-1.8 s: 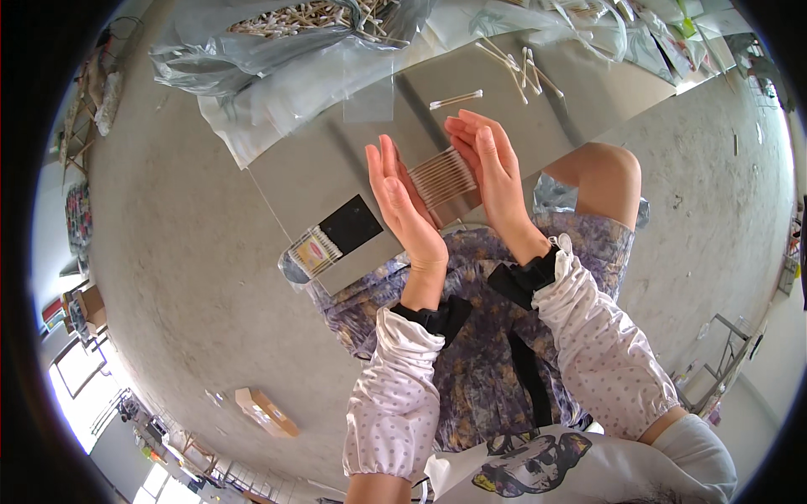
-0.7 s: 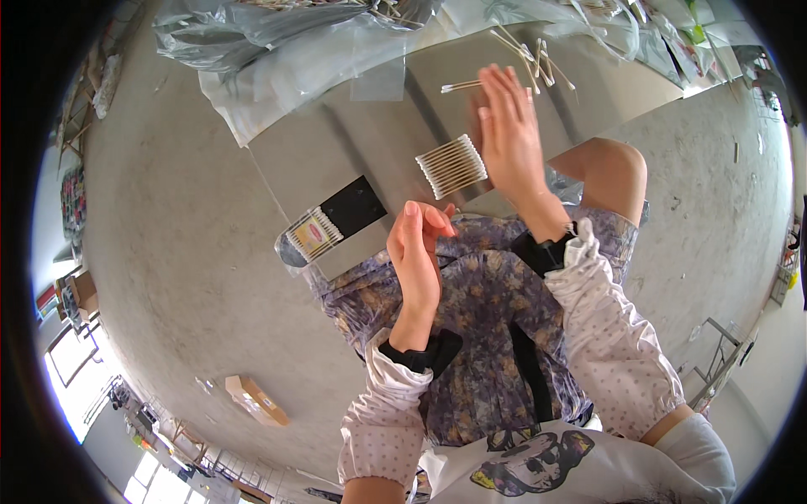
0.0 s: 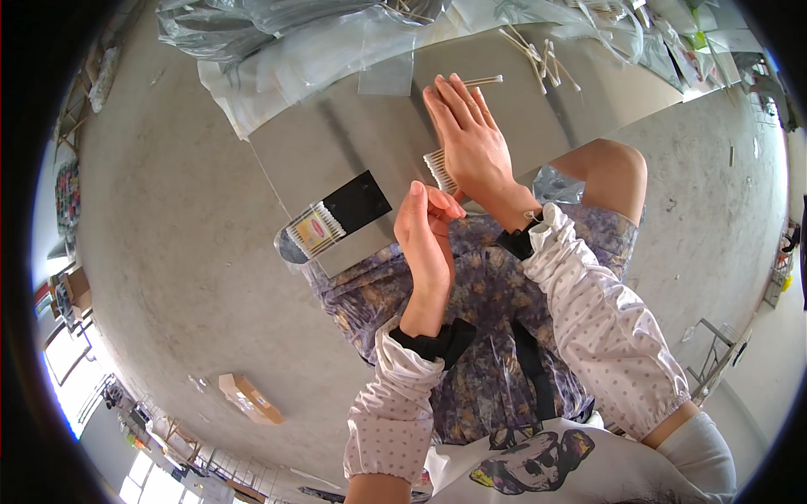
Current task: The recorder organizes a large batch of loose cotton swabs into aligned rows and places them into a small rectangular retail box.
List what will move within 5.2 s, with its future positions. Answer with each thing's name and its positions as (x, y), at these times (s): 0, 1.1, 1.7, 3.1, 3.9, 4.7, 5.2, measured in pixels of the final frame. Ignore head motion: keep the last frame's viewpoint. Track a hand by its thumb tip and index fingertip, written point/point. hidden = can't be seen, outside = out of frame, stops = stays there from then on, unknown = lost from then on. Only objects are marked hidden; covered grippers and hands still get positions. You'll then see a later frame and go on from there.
aligned row of cotton swabs: (440, 170) (364, 200) (338, 217) hidden hidden hidden hidden
bunch of loose cotton swabs: (545, 62) (545, 62) (545, 62) (545, 62) (545, 62) (526, 59) (498, 70)
left hand: (406, 185)/(441, 206) (327, 205)/(322, 174) (286, 203)/(301, 215) (292, 196)/(310, 209) (263, 227)/(267, 228) (502, 60)/(520, 38) (439, 90)/(438, 85)
right hand: (451, 131)/(432, 89) (368, 156)/(350, 120) (342, 168)/(326, 134) (295, 197)/(285, 165) (425, 125)/(422, 85) (528, 81)/(544, 62) (524, 87)/(520, 80)

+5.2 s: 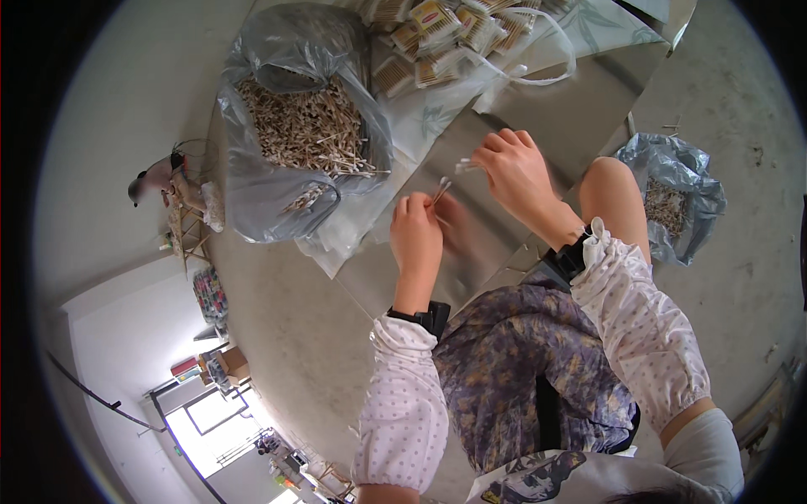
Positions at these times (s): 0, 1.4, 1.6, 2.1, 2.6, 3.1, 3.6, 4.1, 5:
bunch of loose cotton swabs: (464, 166) (424, 195) (427, 202) (435, 197) (433, 201) (435, 199) (443, 197) (449, 189) (445, 230)
left hand: (431, 207)/(429, 204) (436, 234)/(434, 211) (421, 249)/(420, 229) (433, 224)/(423, 197) (427, 234)/(419, 233) (427, 252)/(430, 241) (426, 233)/(419, 224) (441, 179)/(421, 178) (423, 240)/(422, 219)
right hand: (489, 171)/(480, 168) (459, 231)/(452, 227) (460, 226)/(454, 216) (457, 218)/(439, 201) (454, 222)/(442, 196) (455, 230)/(451, 215) (604, 177)/(594, 169) (683, 199)/(684, 177) (468, 235)/(445, 202)

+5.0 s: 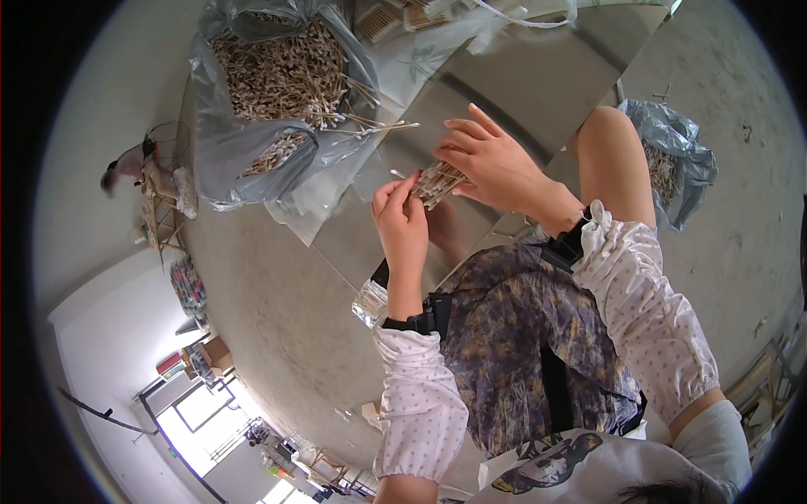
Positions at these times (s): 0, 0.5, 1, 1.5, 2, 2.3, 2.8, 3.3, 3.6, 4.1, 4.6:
bunch of loose cotton swabs: (436, 183) (449, 171) (445, 170) (452, 199) (428, 163) (450, 169) (449, 187) (436, 192) (433, 204) (433, 206) (460, 191)
small bundle of cotton swabs: hidden hidden hidden hidden hidden (415, 161) (415, 161) (415, 161) (403, 149) (402, 150) (391, 148)
left hand: (410, 196)/(410, 172) (434, 185)/(434, 161) (441, 185)/(429, 178) (441, 215)/(432, 209) (433, 181)/(415, 169) (465, 187)/(441, 166) (459, 199)/(435, 179) (437, 198)/(424, 178) (400, 199)/(394, 169) (403, 180)/(391, 164) (495, 196)/(434, 176)
right hand: (461, 189)/(436, 151) (469, 165)/(452, 140) (483, 143)/(476, 141) (475, 151)/(463, 147) (475, 121)/(465, 116) (479, 122)/(468, 113) (475, 128)/(463, 120) (455, 180)/(440, 174) (453, 192)/(434, 181) (455, 198)/(439, 186) (476, 149)/(453, 130)

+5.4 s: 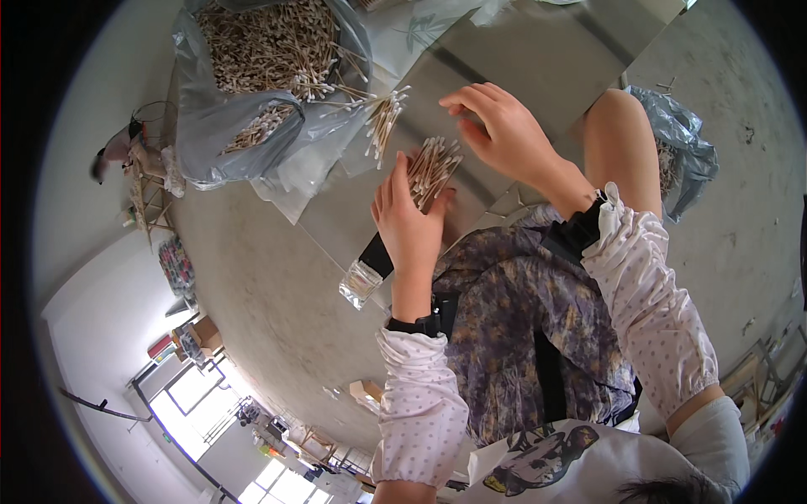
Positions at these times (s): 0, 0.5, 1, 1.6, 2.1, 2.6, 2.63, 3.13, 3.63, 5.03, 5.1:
bunch of loose cotton swabs: (431, 170) (437, 158) (433, 146) (436, 166) (445, 172) (444, 168) (444, 167) (433, 172) (433, 172) (424, 168) (427, 168)
left hand: (450, 191)/(399, 153) (484, 168)/(406, 147) (470, 156)/(398, 128) (478, 184)/(399, 153) (504, 196)/(422, 169) (498, 189)/(416, 165) (497, 188)/(416, 164) (450, 198)/(384, 185) (430, 203)/(416, 193) (440, 200)/(428, 201) (436, 197)/(424, 196)
right hand: (466, 124)/(448, 106) (463, 122)/(447, 107) (463, 119)/(449, 108) (465, 117)/(451, 105) (475, 166)/(473, 164) (484, 153)/(489, 147) (487, 151)/(492, 143) (689, 168)/(689, 162) (542, 172)/(533, 150) (468, 158)/(460, 159) (469, 158)/(459, 158)

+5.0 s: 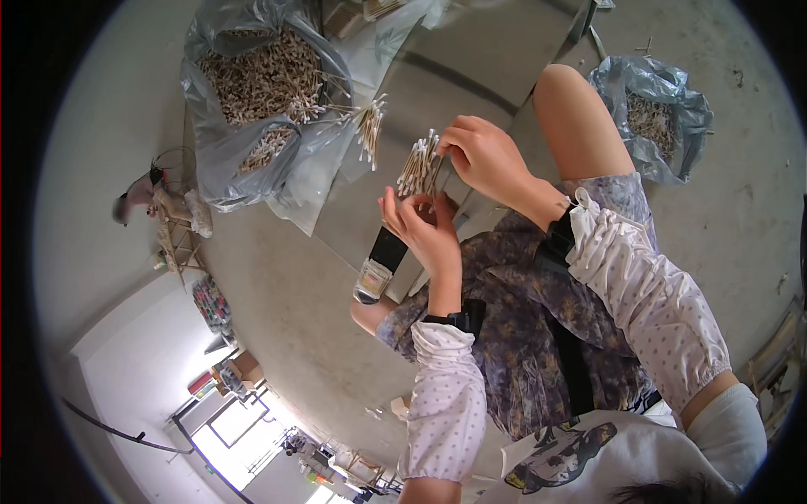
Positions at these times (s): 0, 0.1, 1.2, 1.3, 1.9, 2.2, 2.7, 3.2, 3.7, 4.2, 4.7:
bunch of loose cotton swabs: (420, 166) (423, 166) (422, 167) (423, 166) (433, 151) (415, 147) (430, 155) (433, 152) (415, 144) (415, 161) (449, 145)
left hand: (441, 195)/(429, 197) (436, 192)/(425, 193) (437, 184)/(413, 179) (436, 180)/(407, 174) (478, 164)/(408, 145) (453, 158)/(385, 137) (477, 161)/(406, 151) (485, 166)/(411, 147) (459, 148)/(383, 134) (418, 178)/(371, 171) (500, 164)/(415, 142)
right hand: (457, 148)/(449, 150) (457, 148)/(448, 149) (454, 148)/(446, 148) (456, 147)/(446, 146) (469, 130)/(452, 126) (468, 134)/(452, 132) (469, 134)/(453, 132) (470, 134)/(453, 133) (471, 135)/(454, 133) (476, 135)/(462, 131) (436, 112)/(430, 110)

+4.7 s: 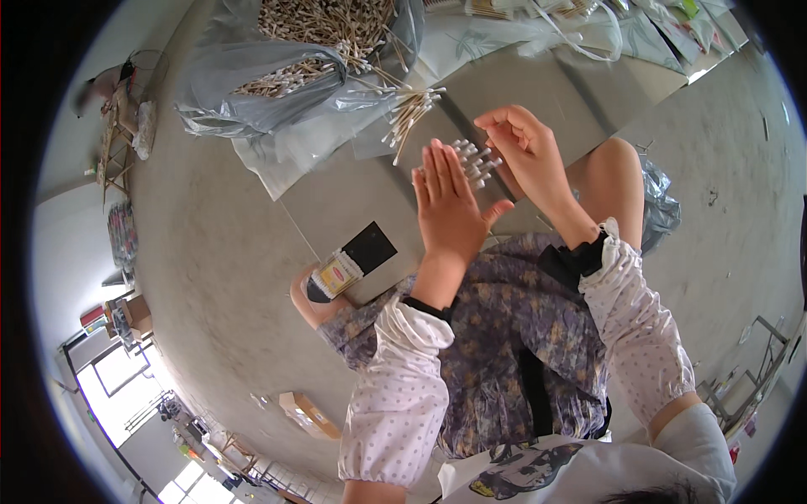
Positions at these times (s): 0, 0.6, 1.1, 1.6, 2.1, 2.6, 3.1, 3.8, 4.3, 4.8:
bunch of loose cotton swabs: (469, 164) (454, 176) (452, 180) (460, 178) (460, 178) (444, 174) stops
left hand: (509, 201)/(441, 146) (386, 201)/(372, 177) (379, 189)/(374, 161) (498, 198)/(427, 151) (509, 214)/(444, 158) (436, 214)/(425, 202) (440, 200)/(434, 194) (428, 194)/(421, 194) (459, 216)/(452, 218) (504, 236)/(468, 192)
right hand: (487, 131)/(480, 126) (498, 126)/(478, 115) (492, 117)/(462, 108) (537, 91)/(498, 82) (519, 99)/(486, 96) (489, 118)/(482, 112) (489, 123)/(479, 118) (487, 123)/(478, 117) (487, 123)/(479, 117) (488, 171)/(483, 169)

